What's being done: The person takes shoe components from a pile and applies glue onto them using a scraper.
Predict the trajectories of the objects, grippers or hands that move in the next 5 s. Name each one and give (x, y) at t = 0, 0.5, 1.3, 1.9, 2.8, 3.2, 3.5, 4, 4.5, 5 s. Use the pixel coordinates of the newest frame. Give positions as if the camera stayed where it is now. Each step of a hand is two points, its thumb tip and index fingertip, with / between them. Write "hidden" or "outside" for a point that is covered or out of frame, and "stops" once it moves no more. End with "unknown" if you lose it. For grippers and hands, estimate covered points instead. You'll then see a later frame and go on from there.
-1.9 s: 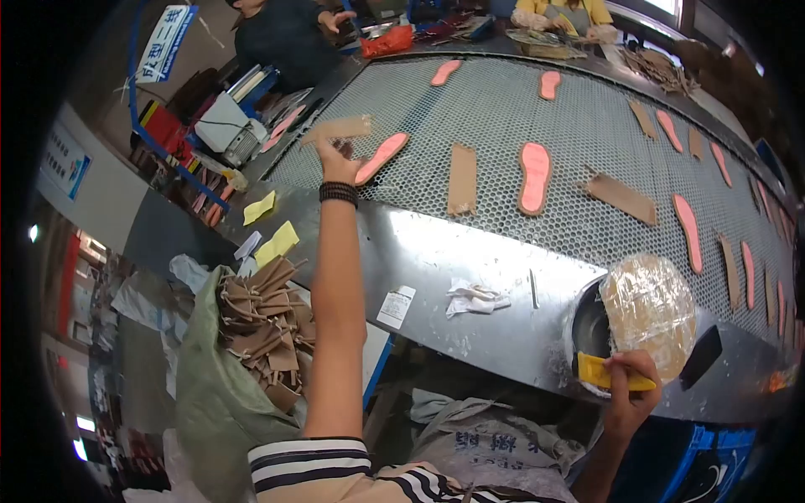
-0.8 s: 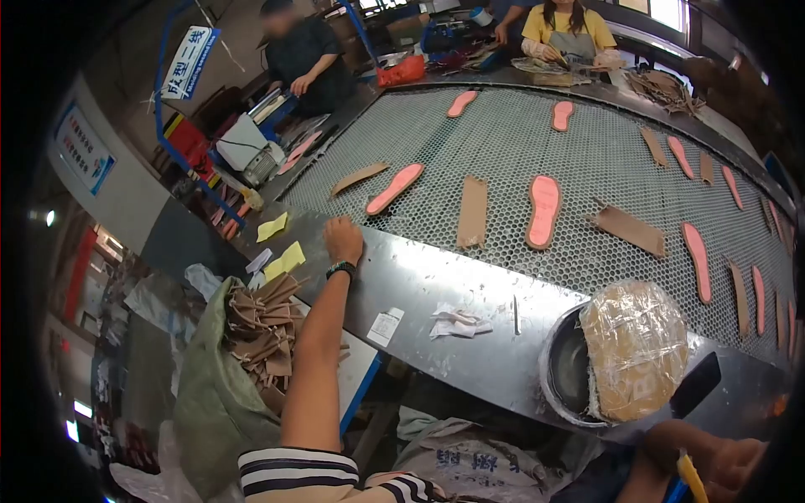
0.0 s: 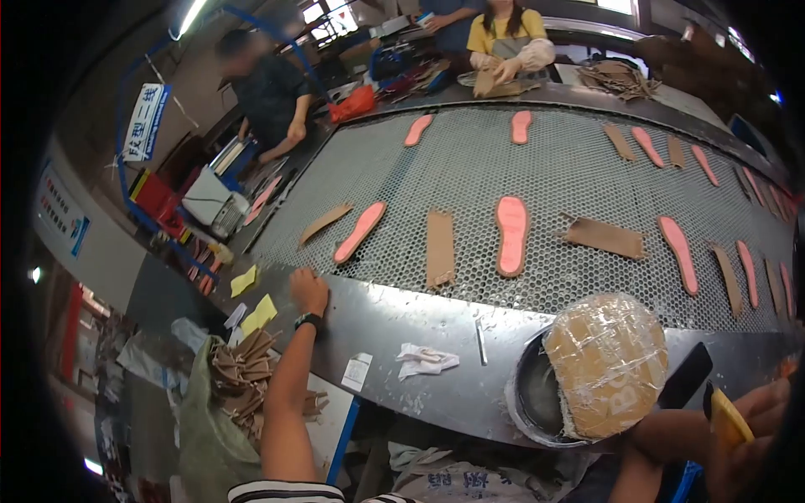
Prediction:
yellow glue scraper: (731, 416) (708, 408) (693, 411) (681, 423) (649, 437) (633, 458) (675, 432) hidden hidden hidden
bunch of tan shoe straps: hidden hidden hidden hidden hidden (248, 401) (248, 401) (248, 401) (263, 402) (246, 381)
left hand: (317, 279)/(312, 277) (312, 281)/(308, 279) (305, 286)/(301, 281) (296, 289)/(299, 282) (285, 297)/(289, 290) (287, 295)/(289, 285) (307, 297)/(308, 281) (225, 350)/(236, 334) (253, 387)/(250, 366) (239, 386)/(234, 365)

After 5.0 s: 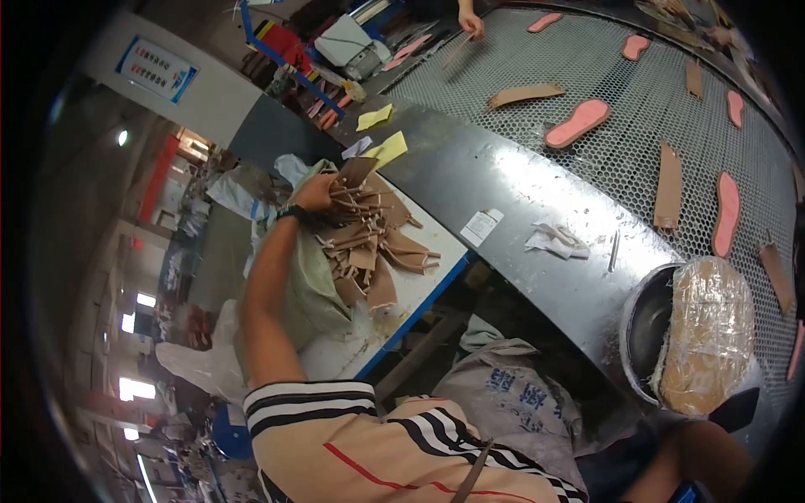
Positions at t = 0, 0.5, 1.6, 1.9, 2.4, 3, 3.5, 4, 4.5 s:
yellow glue scraper: hidden hidden hidden hidden (723, 367) (655, 374) (647, 373) (640, 393) (646, 364)
bunch of tan shoe straps: (351, 189) (406, 141) (450, 178) stops
tan shoe strap: hidden hidden (381, 153) (531, 356) (504, 335) (552, 292) (560, 301) (552, 290) (552, 298)
left hand: (335, 207)/(339, 184) (385, 173)/(378, 135) (412, 180)/(377, 120) (538, 331)/(558, 348) (517, 388)/(529, 383) (575, 304)/(579, 291) (585, 319)/(587, 303) (579, 300)/(580, 286) (580, 305)/(587, 291)

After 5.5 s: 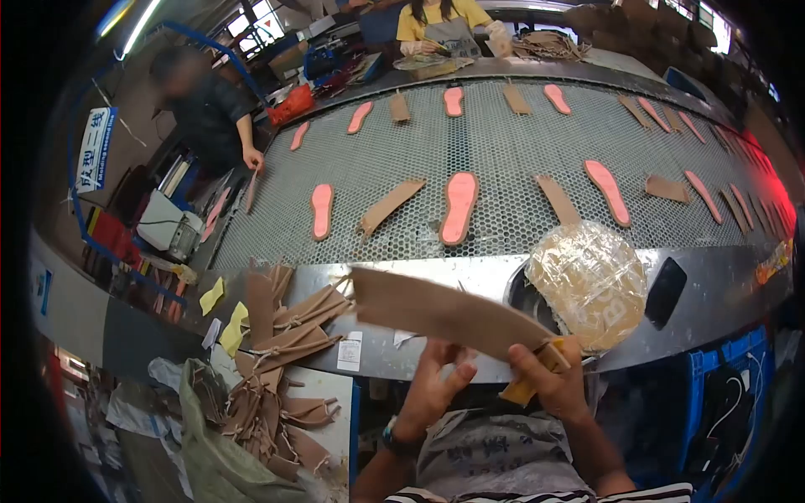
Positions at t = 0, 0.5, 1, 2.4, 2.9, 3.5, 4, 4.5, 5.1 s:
yellow glue scraper: (535, 375) (564, 333) (555, 341) (517, 368) (548, 342) (573, 346) (572, 342) (577, 333) (597, 300)
tan shoe strap: (453, 316) (394, 355) (399, 356) (391, 369) (378, 338) (303, 207) (281, 208) (291, 200) (302, 200)
left hand: (476, 361)/(469, 328) (450, 343)/(453, 336) (455, 347)/(444, 336) (445, 347)/(436, 337) (419, 338)/(421, 329) (311, 241)/(310, 234) (257, 331)/(244, 324) (288, 210)/(286, 202) (305, 200)/(302, 197)
right hand: (512, 351)/(508, 347) (568, 334)/(565, 322) (553, 340)/(554, 333) (520, 375)/(510, 365) (549, 335)/(547, 328) (578, 334)/(577, 331) (576, 331)/(574, 328) (582, 320)/(582, 315) (605, 282)/(610, 263)

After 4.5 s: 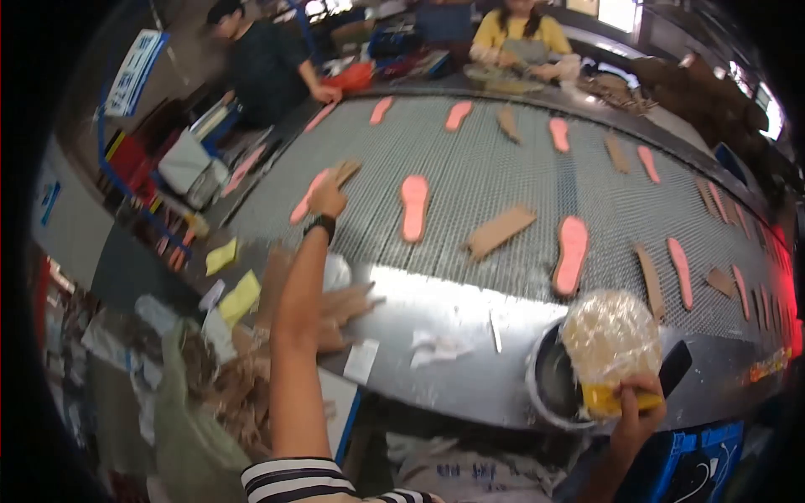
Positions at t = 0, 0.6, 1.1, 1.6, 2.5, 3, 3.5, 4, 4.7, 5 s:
yellow glue scraper: (619, 400) (641, 375) (632, 384) (604, 396) (572, 391) (560, 393) (542, 402) (539, 422) (567, 412) (526, 422)
tan shoe strap: (340, 176) (346, 173) (378, 194) stops
tan shoe strap: hidden hidden hidden (273, 272) (442, 443) (423, 387) (437, 387) (428, 380) (479, 384) (469, 411)
left hand: (337, 187)/(335, 178) (353, 180)/(349, 176) (284, 249)/(262, 231) (265, 294)/(249, 278) (461, 470)/(468, 453) (447, 392)/(439, 372) (467, 388)/(452, 365) (455, 375)/(448, 360) (456, 399)/(467, 380) (431, 402)/(450, 390)
right hand: (625, 389)/(627, 385) (653, 362)/(659, 346) (640, 387)/(647, 370) (611, 396)/(612, 384) (574, 393)/(576, 384) (560, 395)/(561, 386) (536, 409)/(542, 397) (532, 431)/(535, 421) (541, 401)/(556, 379) (494, 433)/(497, 413)

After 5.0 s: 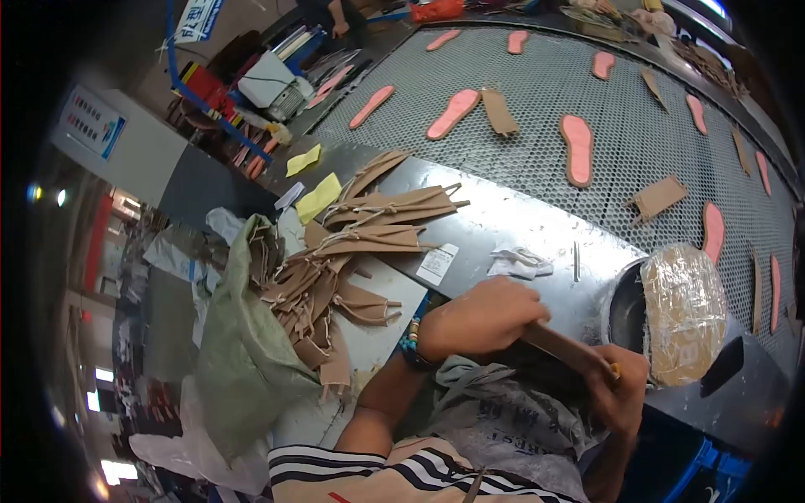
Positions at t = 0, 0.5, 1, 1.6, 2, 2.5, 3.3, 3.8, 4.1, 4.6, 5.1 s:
yellow glue scraper: (614, 371) (632, 382) (645, 354) (641, 347) (605, 367) (626, 363) (665, 355) (706, 248) (719, 257) (692, 451) (681, 450)
tan shoe strap: (560, 346) (537, 274) (486, 295) (489, 297) (489, 296) (488, 291) (484, 146) (452, 127) (480, 122) stops
left hand: (521, 327)/(544, 317) (564, 316)/(577, 290) (547, 317)/(551, 307) (557, 320)/(553, 301) (554, 313)/(550, 297) (557, 306)/(552, 286) (492, 147)/(501, 153) (467, 109)/(469, 108) (431, 92)/(435, 92) outside outside
right hand: (579, 377)/(588, 353) (632, 368)/(644, 355) (642, 352)/(647, 346) (638, 347)/(643, 338) (599, 377)/(604, 364) (621, 363)/(626, 354) (673, 347)/(674, 336) (716, 238)/(717, 226) (726, 252)/(727, 247) (704, 446)/(725, 427) unknown

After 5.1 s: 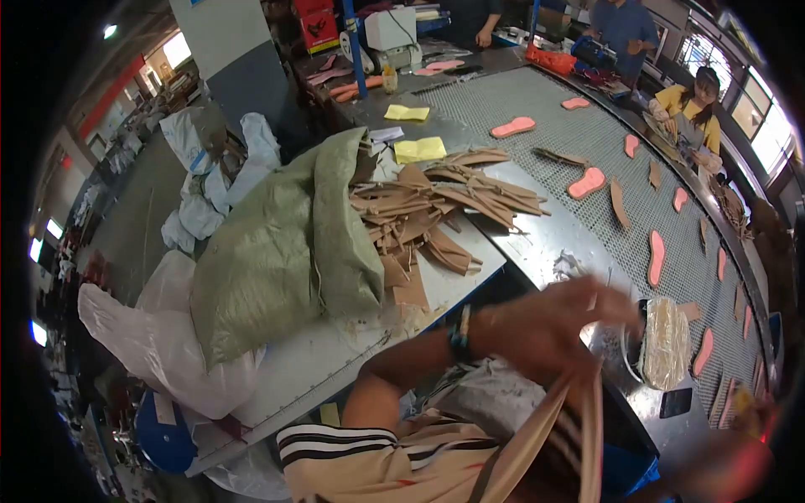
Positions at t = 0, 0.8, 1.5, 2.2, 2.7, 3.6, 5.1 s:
yellow glue scraper: (685, 407) (676, 403) (665, 401) (650, 342) (651, 339) (661, 342) (662, 352)
tan shoe strap: hidden (472, 195) (501, 126) (574, 285) (598, 272) (607, 278) (662, 292)
left hand: (588, 386)/(609, 365) (477, 217)/(486, 189) (512, 153)/(500, 145) (584, 313)/(580, 302) (609, 288)/(604, 285) (619, 293)/(615, 287) (637, 322)/(631, 305)
right hand: (744, 408)/(757, 397) (681, 400)/(689, 389) (662, 398)/(666, 393) (647, 341)/(651, 337) (647, 336)/(652, 332) (652, 342)/(661, 334) (665, 328)/(663, 329)

